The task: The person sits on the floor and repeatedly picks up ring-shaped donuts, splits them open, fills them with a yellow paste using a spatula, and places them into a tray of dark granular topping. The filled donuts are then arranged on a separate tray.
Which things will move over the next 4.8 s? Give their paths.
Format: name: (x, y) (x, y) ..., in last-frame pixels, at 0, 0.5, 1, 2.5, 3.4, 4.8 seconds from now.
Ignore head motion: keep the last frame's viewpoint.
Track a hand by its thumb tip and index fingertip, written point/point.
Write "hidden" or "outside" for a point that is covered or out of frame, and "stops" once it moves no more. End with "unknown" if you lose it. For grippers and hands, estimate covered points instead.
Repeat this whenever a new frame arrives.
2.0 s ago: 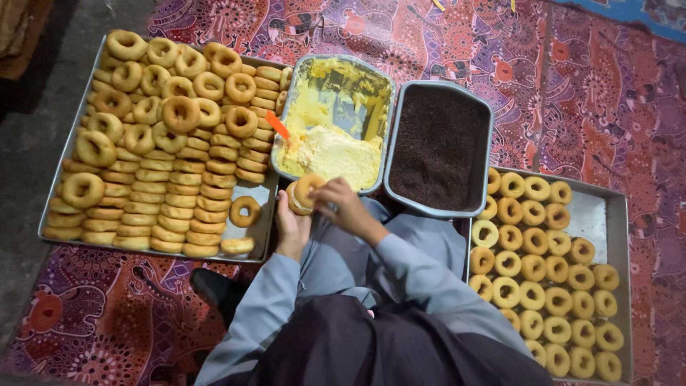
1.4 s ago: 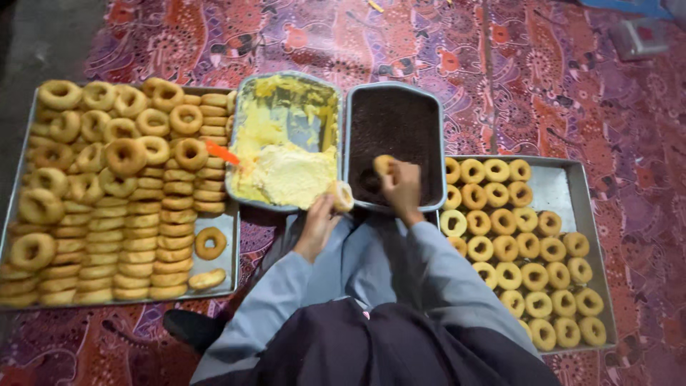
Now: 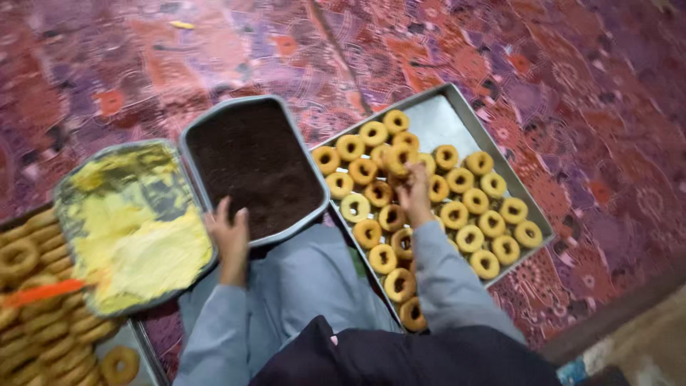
golden ring donut: (394, 166) (470, 157) hidden hidden hidden hidden
golden ring donut: (402, 160) (463, 128) (458, 138) (432, 175) stops
golden ring donut: hidden hidden hidden (101, 338) (169, 363) (158, 335)
golden ring donut: hidden hidden hidden (95, 330) (185, 332) (116, 352)
left hand: (245, 211)/(227, 199) (211, 254)/(203, 244) (214, 251)/(213, 243) (99, 322)/(100, 329) (158, 365)/(156, 346) (144, 339)/(151, 315)
right hand: (409, 165)/(409, 160) (470, 122)/(475, 115) (464, 132)/(457, 127) (211, 350)/(200, 347) (209, 326)/(199, 309) (147, 346)/(126, 348)

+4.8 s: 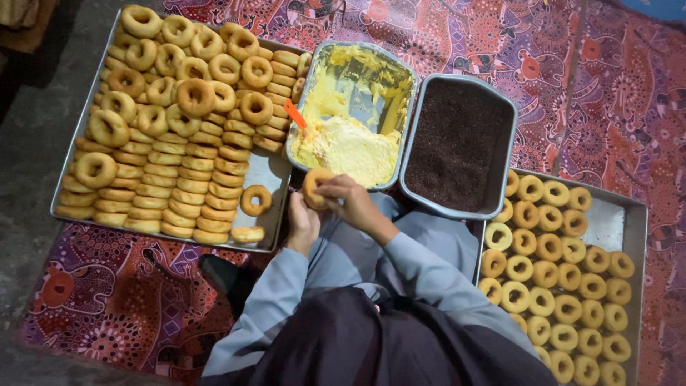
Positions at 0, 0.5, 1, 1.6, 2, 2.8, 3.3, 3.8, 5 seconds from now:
golden ring donut: (311, 197) (316, 191) (322, 189) (325, 185) (337, 191) (326, 191) (329, 194) (375, 196) (477, 161)
golden ring donut: (318, 187) (328, 174) (349, 170) (341, 186) (364, 170) (364, 197) (370, 196) (391, 179) (440, 178)
left hand: (301, 192)/(317, 180) (299, 186)/(314, 176) (299, 187)/(317, 177) (310, 187)/(322, 174) (318, 194)/(327, 178) (301, 191)/(315, 175) (302, 194)/(318, 178) (350, 192)/(364, 184) (425, 169)/(439, 164)
right hand: (328, 200)/(321, 190) (334, 192)/(331, 178) (346, 188)/(344, 175) (346, 208)/(340, 194) (357, 186)/(358, 171) (364, 214)/(347, 183) (368, 212)/(350, 194) (392, 198)/(392, 181) (468, 169)/(487, 151)

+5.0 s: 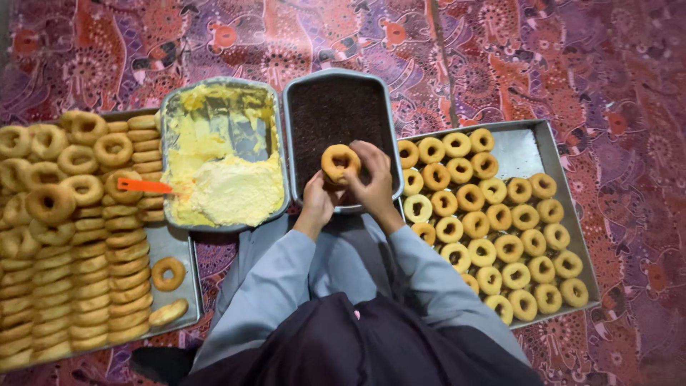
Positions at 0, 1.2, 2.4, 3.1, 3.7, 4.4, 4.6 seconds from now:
golden ring donut: (341, 163) (509, 163) (502, 166) stops
golden ring donut: (168, 313) (171, 315) (162, 293) (215, 285) (206, 250) (217, 246) (213, 245)
golden-brown ring donut: (168, 273) (168, 273) (152, 276) (217, 272) (204, 221) (206, 219) (218, 213)
left hand: (325, 171)/(337, 162) (149, 319)/(150, 315) (186, 293)/(152, 265) (187, 278)/(213, 257) (186, 250)/(206, 237) (206, 252)/(213, 234) (198, 254)/(208, 235)
right hand: (349, 166)/(360, 142) (503, 159)/(494, 151) (299, 223)/(298, 217) (226, 281)/(230, 259) (214, 235)/(205, 227) (217, 233)/(208, 224) (224, 222)/(218, 212)

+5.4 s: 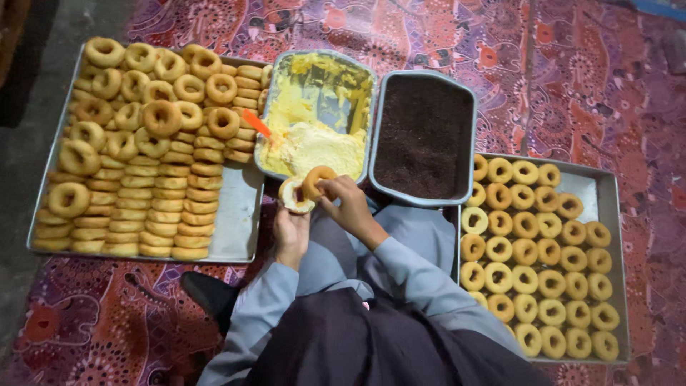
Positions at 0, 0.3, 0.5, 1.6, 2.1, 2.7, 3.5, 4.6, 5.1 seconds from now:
golden ring donut: (296, 195) (321, 190) (369, 169) (436, 152) (597, 182) (565, 175) (562, 183) stops
golden-brown ring donut: (318, 183) (342, 176) (417, 173) (430, 165) hidden hidden hidden hidden hidden
golden ring donut: (238, 157) (238, 157) (238, 157) (238, 157) hidden hidden (233, 148) (287, 233) (283, 209)
golden ring donut: (240, 145) (240, 145) (240, 145) (240, 145) hidden hidden (238, 139) (303, 229) (297, 176)
left hand: (279, 200)/(292, 185) (304, 191)/(316, 180) (359, 172)/(362, 163) (416, 154)/(428, 150) (330, 192)/(329, 182) (233, 239)/(230, 234) (242, 144)/(229, 134) (269, 217)/(296, 214) (256, 200)/(280, 194)
right hand: (319, 200)/(316, 186) (349, 191)/(350, 178) (414, 174)/(420, 169) (452, 155)/(463, 145) (605, 177)/(610, 183) (566, 171)/(573, 169) (443, 207)/(454, 196) (306, 251)/(306, 231) (302, 193)/(296, 183)

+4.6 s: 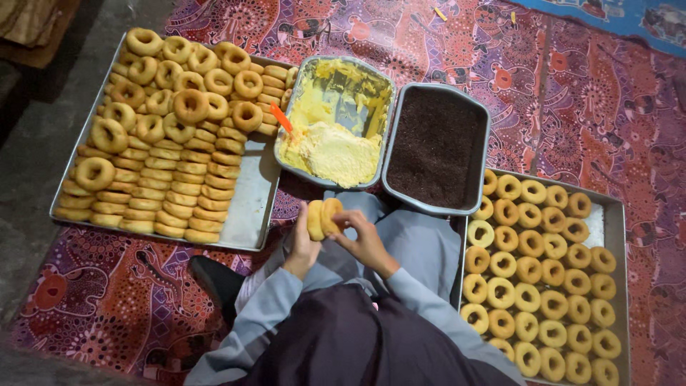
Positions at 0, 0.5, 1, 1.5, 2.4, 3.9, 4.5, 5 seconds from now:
golden ring donut: (316, 220) (309, 199) (310, 195) (311, 197) (355, 192) (393, 194) (437, 158) (455, 151)
golden ring donut: (332, 217) (329, 165) (323, 175) (320, 176) (370, 193) (436, 160) (472, 172) (453, 161)
left hand: (300, 204)/(324, 204) (285, 190)/(308, 187) (292, 191)/(313, 183) (294, 194)/(311, 186) (351, 209)/(346, 192) (372, 193)/(384, 191) (427, 164)/(422, 167) (419, 160)/(431, 160)
right hand: (332, 239)/(334, 220) (333, 185)/(328, 176) (329, 197)/(325, 186) (329, 201)/(322, 184) (373, 204)/(373, 187) (428, 177)/(431, 165) (481, 179)/(475, 172) (460, 162)/(477, 144)

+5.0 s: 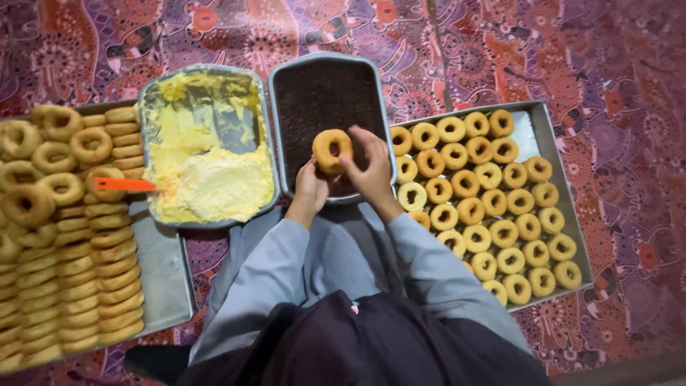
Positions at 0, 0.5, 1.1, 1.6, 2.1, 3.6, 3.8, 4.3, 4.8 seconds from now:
golden ring donut: (332, 149) (504, 145) (526, 139) (513, 152) (497, 168) stops
golden ring donut: (331, 166) (489, 164) hidden hidden hidden hidden hidden hidden hidden
golden-brown ring donut: (106, 183) (106, 183) (106, 183) (106, 183) (79, 200) (189, 258) (187, 254) (184, 256) (176, 261)
golden ring donut: hidden hidden hidden hidden hidden (191, 207) (181, 247) (183, 237) (184, 244)
left hand: (315, 154)/(328, 148) (290, 182)/(288, 171) (159, 343)/(147, 336) (124, 257)/(125, 255) (123, 195)/(92, 195) (176, 253)/(192, 240) (178, 243)/(198, 227) (179, 248)/(194, 230) (164, 256)/(186, 234)
right hand: (343, 158)/(352, 133) (509, 147)/(511, 146) (524, 133)/(523, 130) (508, 151)/(511, 141) (429, 180)/(429, 170) (192, 223)/(183, 214) (198, 252)/(186, 242) (197, 247)/(187, 238) (196, 257)/(184, 245)

